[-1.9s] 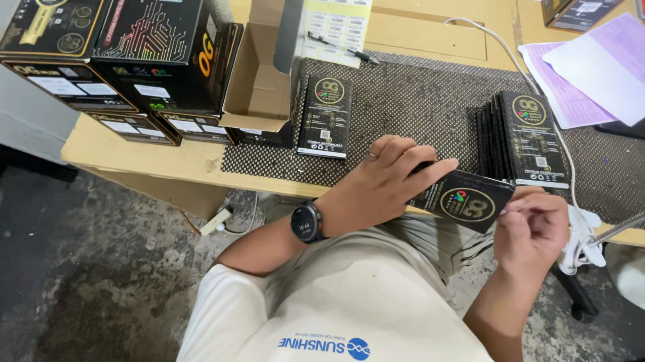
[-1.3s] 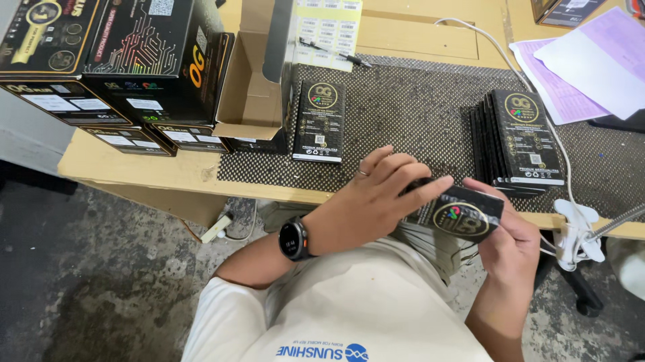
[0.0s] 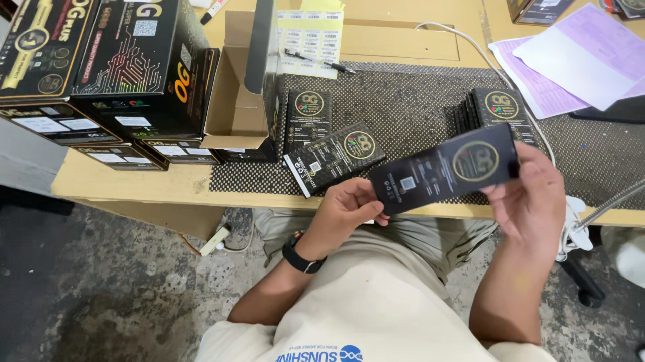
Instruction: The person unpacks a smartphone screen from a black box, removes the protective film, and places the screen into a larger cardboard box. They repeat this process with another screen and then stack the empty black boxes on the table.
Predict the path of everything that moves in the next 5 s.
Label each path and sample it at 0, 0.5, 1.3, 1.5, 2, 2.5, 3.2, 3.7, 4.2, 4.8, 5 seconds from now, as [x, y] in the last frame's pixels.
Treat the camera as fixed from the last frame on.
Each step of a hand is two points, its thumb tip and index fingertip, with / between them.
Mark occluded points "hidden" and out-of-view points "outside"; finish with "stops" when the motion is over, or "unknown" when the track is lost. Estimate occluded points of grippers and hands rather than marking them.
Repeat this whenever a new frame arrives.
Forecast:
smartphone screen with printed film: [444, 169] [415, 141] [420, 180] [413, 180] [414, 191] [414, 193] [414, 194] [414, 192] [417, 203] [418, 206] [418, 199]
left hand: [383, 211]/[383, 204] [379, 204]/[376, 188] [363, 224]/[369, 201] [355, 221]/[361, 200] [353, 220]/[359, 200] [351, 221]/[357, 202] [351, 223]/[357, 200] [355, 213]/[358, 201] [360, 223]/[374, 201] [361, 203]/[378, 195] [358, 182]/[344, 204]
right hand: [530, 171]/[504, 149] [482, 115]/[488, 121] [499, 246]/[500, 242] [487, 247]/[485, 246] [485, 250]/[485, 247] [488, 253]/[485, 249] [485, 246]/[485, 243] [480, 219]/[484, 220] [483, 223]/[486, 218] [492, 227]/[486, 225] [492, 218]/[490, 215]

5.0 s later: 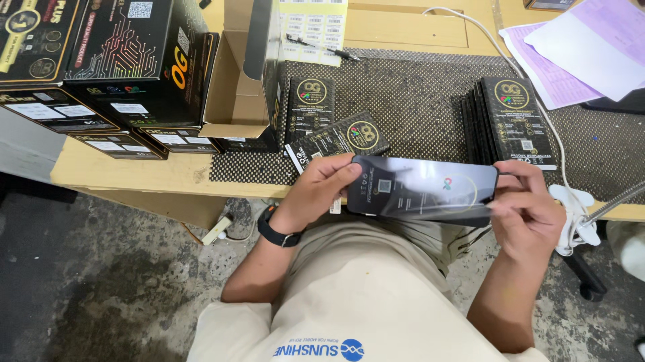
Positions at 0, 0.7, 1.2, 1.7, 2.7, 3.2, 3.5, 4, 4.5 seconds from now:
smartphone screen with printed film: [421, 189] [421, 172] [422, 182] [400, 116] [420, 135] [438, 150] [420, 150] [365, 130] [363, 127]
left hand: [360, 171]/[345, 194] [359, 157]/[329, 176] [357, 163]/[331, 184] [371, 177]/[366, 155] [392, 203]/[382, 178] [406, 223]/[397, 189] [406, 217]/[399, 161] [369, 194]/[375, 151] [369, 216]/[375, 150]
right hand: [497, 209]/[496, 207] [510, 159]/[505, 162] [512, 209]/[506, 205] [440, 222]/[437, 180] [421, 201]/[402, 179] [439, 182]/[431, 186] [412, 193]/[406, 182] [382, 233]/[434, 182] [368, 251]/[393, 258]

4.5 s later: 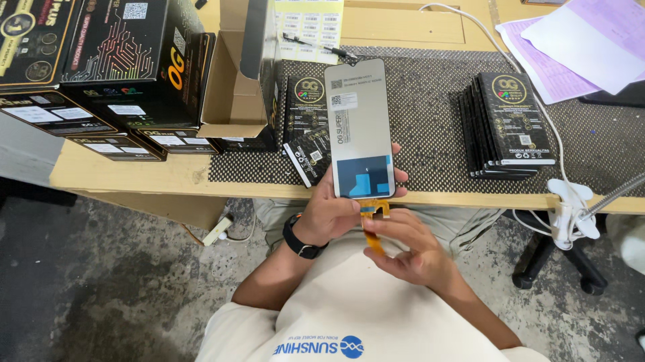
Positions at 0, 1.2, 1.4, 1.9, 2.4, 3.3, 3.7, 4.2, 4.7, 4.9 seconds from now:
smartphone screen with printed film: [360, 129] [347, 115] [359, 125] [373, 136] [365, 135] [431, 151] [426, 155] [422, 156] [385, 132] [390, 146]
left hand: [368, 218]/[372, 152] [354, 183]/[361, 128] [377, 207]/[379, 151] [397, 216]/[393, 161] [380, 191]/[376, 162] [389, 222]/[367, 158] [378, 212]/[381, 201] [386, 221]/[381, 201] [358, 199]/[351, 189] [347, 206]/[351, 180]
right hand: [367, 252]/[392, 259] [384, 254]/[393, 250] [405, 252]/[417, 236] [416, 211]/[465, 151] [364, 210]/[432, 143] [422, 179]/[425, 166] [477, 156]/[474, 137] [495, 134]/[494, 133] [403, 281]/[402, 280] [464, 255]/[469, 256]

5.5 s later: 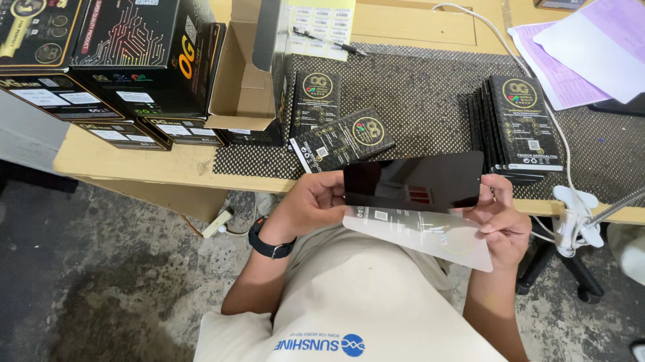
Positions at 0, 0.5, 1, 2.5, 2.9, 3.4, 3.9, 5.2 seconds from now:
smartphone screen with printed film: [413, 181] [410, 182] [410, 173] [439, 176] [433, 163] [437, 163] [420, 153] [419, 162]
left hand: [356, 214]/[371, 192] [355, 212]/[368, 194] [361, 212]/[369, 184] [387, 216]/[397, 216] [390, 211]/[397, 209] [384, 212]/[393, 209] [376, 201]/[382, 195] [377, 213]/[384, 200]
right hand: [491, 239]/[484, 238] [496, 207]/[501, 208] [395, 267]/[392, 212] [511, 162]/[512, 157] [503, 137]/[500, 144] [508, 143]/[509, 137] [417, 209]/[420, 215] [418, 215]/[429, 222]

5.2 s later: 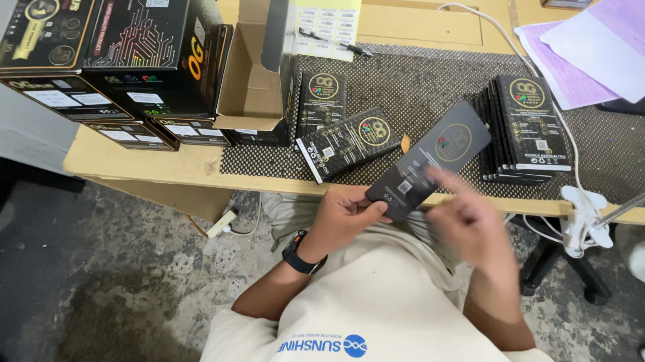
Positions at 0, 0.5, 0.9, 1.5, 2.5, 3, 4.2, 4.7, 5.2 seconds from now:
smartphone screen with printed film: [429, 161] [416, 137] [440, 158] [414, 138] [361, 140] [386, 154] [454, 132] [509, 168] [511, 177]
small white barcode sticker: hidden hidden hidden hidden [419, 202] [389, 166] hidden hidden hidden
left hand: [386, 212]/[393, 200] [382, 204]/[386, 194] [399, 224]/[398, 204] [407, 203]/[406, 151] [355, 209]/[361, 160] [365, 222]/[367, 179] [410, 192]/[429, 141] [444, 209]/[476, 174] [460, 196]/[497, 180]
right hand: [428, 214]/[439, 221] [412, 209]/[402, 180] [430, 201]/[426, 184] [390, 197]/[397, 167] [432, 236]/[423, 217] [378, 170]/[398, 161] [410, 230]/[411, 194] [533, 207]/[508, 158] [539, 224]/[519, 168]

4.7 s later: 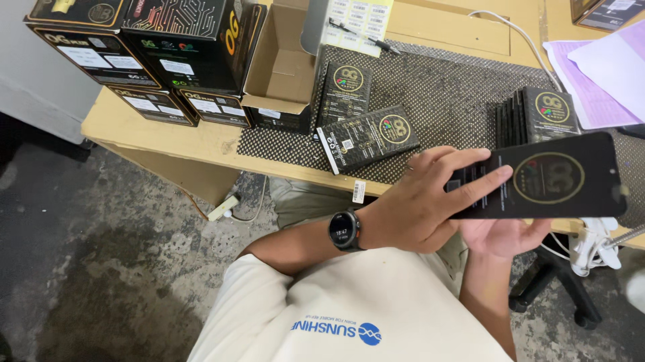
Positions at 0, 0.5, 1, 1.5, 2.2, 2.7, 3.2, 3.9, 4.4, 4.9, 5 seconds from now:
black OG screen box: [368, 139] [368, 139] [368, 139] [393, 141] [512, 201] [513, 173] [575, 132] [561, 134] stops
smartphone screen with printed film: [532, 179] [531, 189] [509, 188] [571, 198] [574, 214] hidden hidden hidden hidden hidden hidden
black OG screen box: [346, 94] [346, 94] [346, 94] [346, 94] [346, 94] [346, 94] [350, 109] [399, 144] [433, 194] [411, 168] [392, 157]
left hand: [463, 213]/[503, 181] [479, 202]/[519, 190] [445, 250]/[490, 169] [401, 183]/[438, 116] [524, 240]/[565, 174] [537, 219]/[533, 108] [383, 159]/[377, 127] [400, 178]/[403, 106] [409, 218]/[451, 174] [382, 184]/[430, 154] [366, 178]/[406, 143]
right hand: [549, 221]/[529, 171] [553, 239]/[537, 181] [509, 211]/[514, 176] [563, 223]/[587, 186] [566, 235]/[582, 204] [473, 236]/[466, 240] [575, 142]/[608, 132] [575, 177]/[566, 172] [484, 213]/[476, 209] [562, 206]/[519, 189] [598, 207]/[569, 169]

